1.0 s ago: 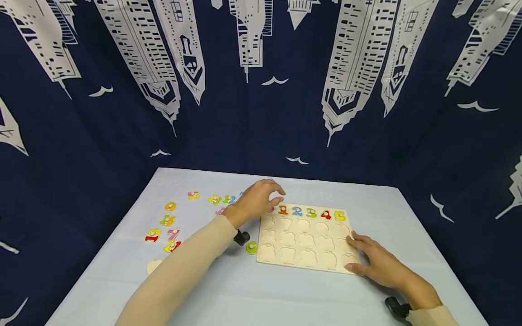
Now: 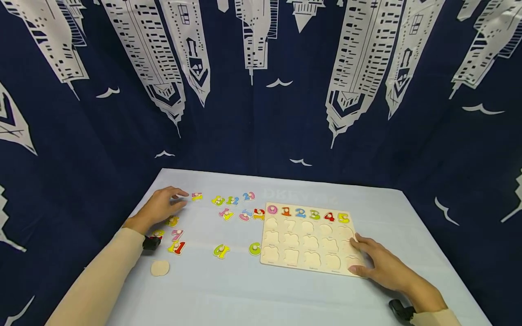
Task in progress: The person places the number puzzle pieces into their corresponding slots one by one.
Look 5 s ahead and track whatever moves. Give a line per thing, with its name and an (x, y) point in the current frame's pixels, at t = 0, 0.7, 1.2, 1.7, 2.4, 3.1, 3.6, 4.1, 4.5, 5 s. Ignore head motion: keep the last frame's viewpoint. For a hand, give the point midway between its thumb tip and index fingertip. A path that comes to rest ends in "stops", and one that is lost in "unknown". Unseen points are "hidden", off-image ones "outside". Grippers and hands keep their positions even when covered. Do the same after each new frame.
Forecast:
orange number 6 piece: hidden (175, 207) (175, 208) (189, 204) (240, 215) (270, 225) stops
left hand: (193, 200) (184, 207) (182, 208) (196, 201) (249, 212) (278, 222) (278, 222) (278, 222) (276, 222) (250, 225)

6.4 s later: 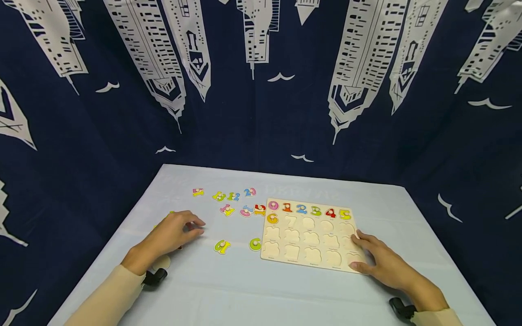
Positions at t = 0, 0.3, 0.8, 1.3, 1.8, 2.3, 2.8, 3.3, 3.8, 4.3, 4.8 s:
pink number 7 piece: (177, 230) (177, 230) (177, 230) (179, 228) (189, 222) (247, 221) (284, 221) (291, 222) stops
left hand: (209, 229) (193, 225) (169, 223) (188, 228) (199, 221) (256, 219) (293, 218) (301, 219) (289, 215) (238, 226) (189, 261)

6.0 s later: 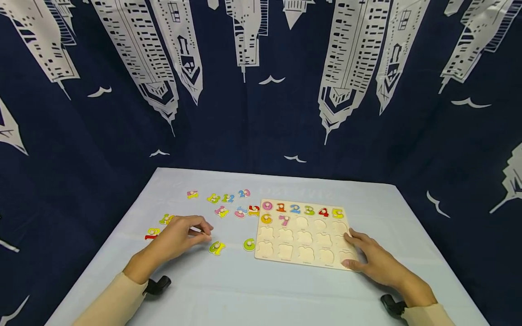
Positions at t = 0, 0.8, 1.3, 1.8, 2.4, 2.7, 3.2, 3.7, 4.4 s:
yellow number 8 piece with plain wooden back: (198, 233) (273, 221) (301, 219) stops
left hand: (215, 239) (285, 227) (312, 225) (308, 222) (311, 223) (310, 223) (302, 225) (256, 227) (249, 243)

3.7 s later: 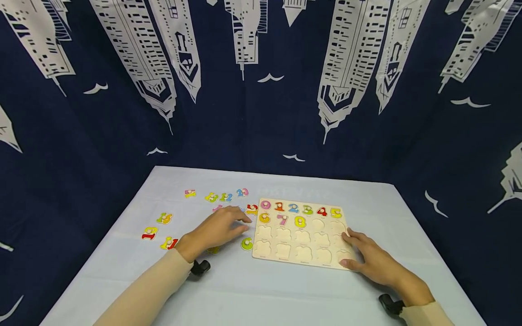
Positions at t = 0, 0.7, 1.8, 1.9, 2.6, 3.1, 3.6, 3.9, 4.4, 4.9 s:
green number 9 piece: (247, 243) (247, 243) (241, 247) (242, 247) (280, 231) (313, 223) (319, 224) stops
left hand: (254, 226) (247, 242) (248, 246) (248, 246) (285, 230) (320, 222) (326, 224) (324, 223) (286, 209) (248, 213)

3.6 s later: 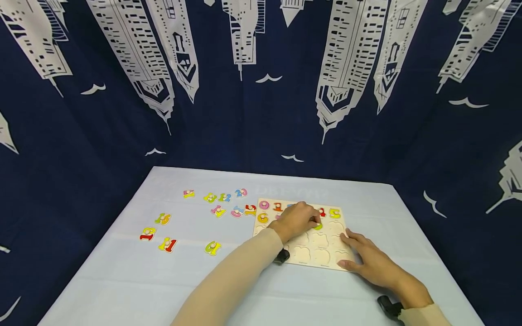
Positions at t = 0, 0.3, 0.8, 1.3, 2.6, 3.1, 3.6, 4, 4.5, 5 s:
blue and pink number 10 piece: (237, 211) (237, 211) (238, 211) (239, 212) (257, 209) (300, 213) (329, 226) (335, 227) stops
left hand: (324, 224) (322, 223) (285, 210) (246, 214) (262, 209) (308, 214) (336, 226) (343, 226) (342, 228) (320, 218)

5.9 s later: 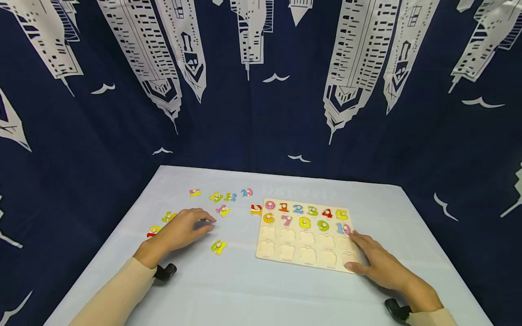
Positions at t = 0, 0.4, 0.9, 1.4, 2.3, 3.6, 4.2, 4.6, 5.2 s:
yellow and red number 11 piece: (175, 243) (175, 243) (174, 243) (179, 239) (250, 233) (268, 233) stops
left hand: (219, 225) (186, 241) (183, 242) (187, 239) (258, 233) (265, 211) (237, 198) (237, 199) (245, 197)

